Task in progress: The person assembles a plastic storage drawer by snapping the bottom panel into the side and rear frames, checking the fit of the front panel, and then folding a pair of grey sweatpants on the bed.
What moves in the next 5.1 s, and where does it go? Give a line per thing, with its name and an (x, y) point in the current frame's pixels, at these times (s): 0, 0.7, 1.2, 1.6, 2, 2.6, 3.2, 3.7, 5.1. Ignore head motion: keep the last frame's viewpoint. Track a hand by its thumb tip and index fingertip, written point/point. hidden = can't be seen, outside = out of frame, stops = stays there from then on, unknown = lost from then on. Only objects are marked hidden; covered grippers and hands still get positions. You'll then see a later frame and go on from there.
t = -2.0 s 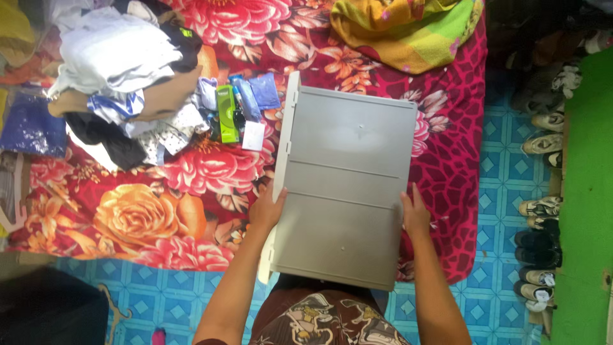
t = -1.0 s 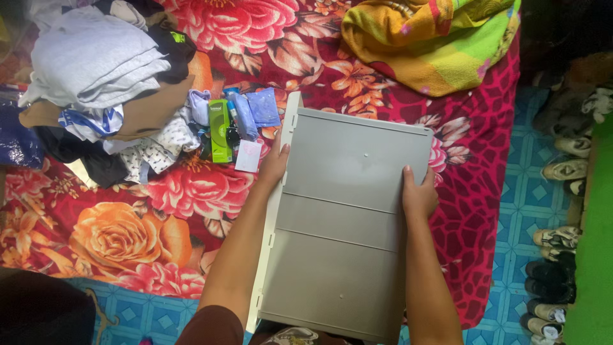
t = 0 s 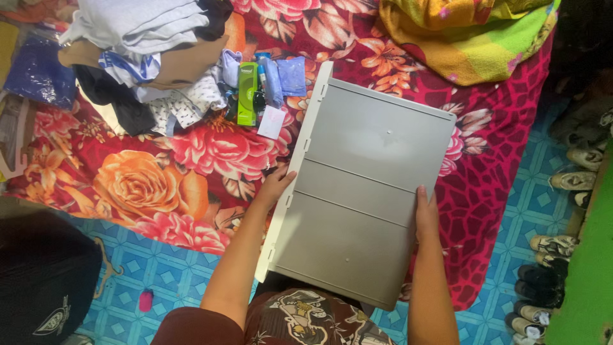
grey plastic storage drawer: (356, 192) (369, 178) (369, 176) (369, 170) (369, 172) (361, 177) (372, 162) (409, 90) (394, 140)
left hand: (295, 173)/(297, 164) (285, 190)/(294, 188) (293, 183)/(291, 169) (305, 162)/(303, 137) (309, 154)/(301, 134) (297, 142)/(292, 128) (294, 143)/(299, 144) (287, 91)/(306, 83) (297, 104)/(320, 90)
right hand: (423, 187)/(430, 184) (418, 225)/(417, 217) (416, 216)/(423, 213) (417, 209)/(432, 209) (417, 205)/(431, 199) (435, 180)/(431, 169) (451, 170)/(451, 151) (483, 177)/(517, 142) (502, 185)/(474, 169)

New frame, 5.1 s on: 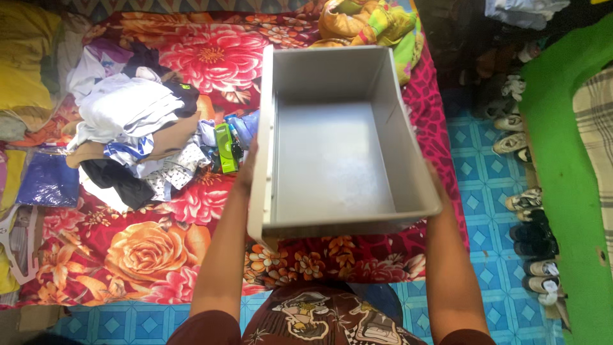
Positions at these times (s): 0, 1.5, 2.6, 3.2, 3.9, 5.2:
grey plastic storage drawer: (337, 149) (323, 179) (323, 176) (325, 178) (322, 179) (320, 178)
left hand: (256, 142)/(271, 130) (280, 237)/(260, 226) (278, 233)/(258, 214) (285, 221)/(277, 223) (276, 213)/(262, 201) (267, 215)/(259, 196)
right hand: (427, 155)/(405, 153) (383, 208)/(388, 196) (380, 209)/(386, 199) (378, 211)/(387, 200) stops

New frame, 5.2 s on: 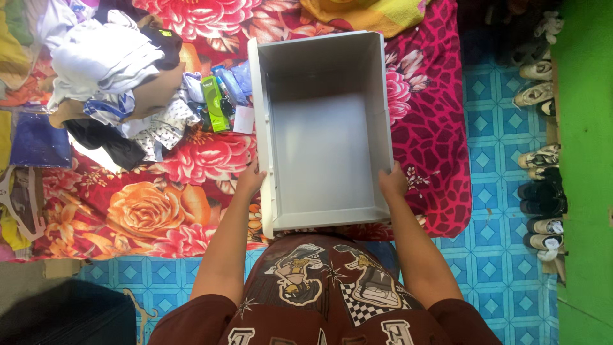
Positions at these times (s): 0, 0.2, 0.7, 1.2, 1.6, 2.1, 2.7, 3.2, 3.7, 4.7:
grey plastic storage drawer: (323, 134) (322, 136) (322, 134) (320, 133) (318, 131) (318, 133) (323, 132) (324, 129) (325, 137) (337, 124)
left hand: (266, 173)/(257, 153) (264, 175)/(257, 158) (270, 190)/(263, 186) (267, 219)/(266, 213) (263, 219)/(264, 213) (265, 221)/(265, 213) (274, 218)/(271, 215) (280, 210)/(273, 210) (276, 169)/(256, 159) (291, 167)/(289, 180)
right hand: (382, 171)/(391, 164) (382, 171)/(390, 165) (384, 172)/(391, 167) (383, 172)/(390, 167) (384, 172)/(390, 167) (385, 172)/(392, 166) (384, 172)/(393, 166) (383, 171)/(394, 165) (384, 156)/(392, 153) (343, 145)/(354, 122)

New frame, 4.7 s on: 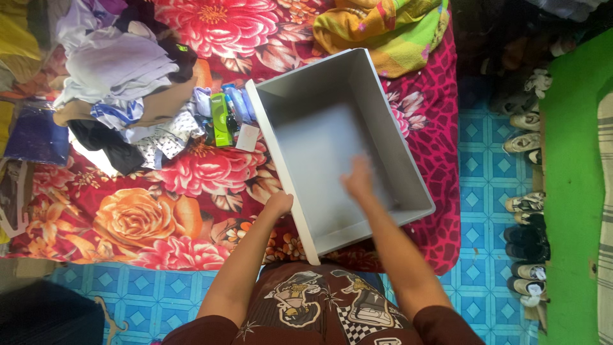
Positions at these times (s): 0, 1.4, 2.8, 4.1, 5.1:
grey plastic storage drawer: (337, 153) (377, 151) (365, 167) (373, 164) (373, 151)
left hand: (290, 191)/(286, 203) (327, 188)/(342, 181) (265, 172)/(264, 173) (279, 197)/(282, 190) (286, 208)/(284, 166)
right hand: (342, 175)/(354, 154) (388, 237)/(381, 217) (329, 221)/(333, 211) (326, 220)/(324, 207) (356, 206)/(353, 193)

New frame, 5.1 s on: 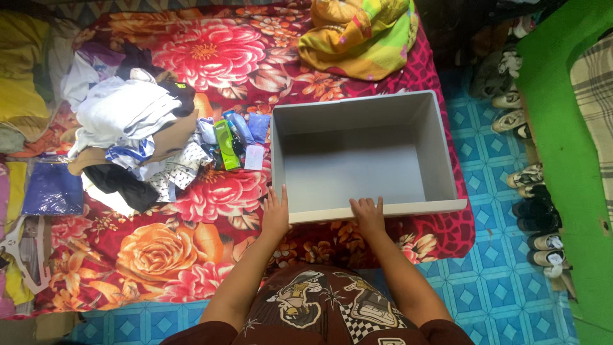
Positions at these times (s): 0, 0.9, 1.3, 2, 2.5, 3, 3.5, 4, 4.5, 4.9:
grey plastic storage drawer: (362, 156) (347, 156) (347, 156) (340, 162) (345, 158) (342, 153) (370, 142) stops
left hand: (291, 227)/(282, 186) (326, 186)/(320, 159) (324, 190)/(318, 163) (299, 226)/(299, 217) (301, 217)/(302, 212) (300, 209)/(300, 201) (288, 200)/(279, 192) (217, 233)/(204, 215) (149, 256)/(133, 240) (116, 245)/(105, 226)
right hand: (358, 212)/(352, 200) (348, 178)/(348, 160) (346, 176)/(348, 158) (368, 217)/(365, 209) (369, 206)/(367, 201) (370, 202)/(366, 197) (335, 189)/(335, 175) (291, 190)/(278, 171) (205, 202)/(185, 186) (182, 157)/(161, 144)

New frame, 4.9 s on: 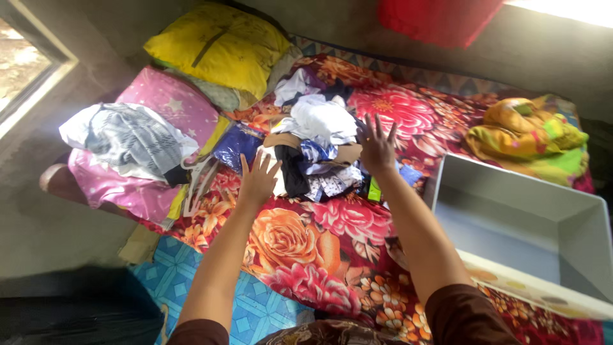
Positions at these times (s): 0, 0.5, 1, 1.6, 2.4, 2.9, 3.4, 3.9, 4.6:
light grey sweatpants: (321, 120) (321, 120) (321, 120) (321, 105) (336, 151) (314, 213) (294, 205) (304, 182) (344, 144)
left hand: (276, 179)/(279, 161) (263, 162)/(263, 144) (249, 131)/(257, 115) (313, 112)/(310, 124) (329, 178)/(335, 160) (291, 190)/(291, 180) (291, 188)/(287, 183) (282, 148)/(283, 143) (331, 114)/(337, 97)
right hand: (369, 146)/(359, 129) (369, 124)/(361, 107) (377, 121)/(374, 101) (318, 155)/(322, 146) (351, 146)/(348, 146) (332, 183)/(327, 181) (310, 199)/(308, 198) (356, 189)/(355, 185) (375, 166)/(395, 142)

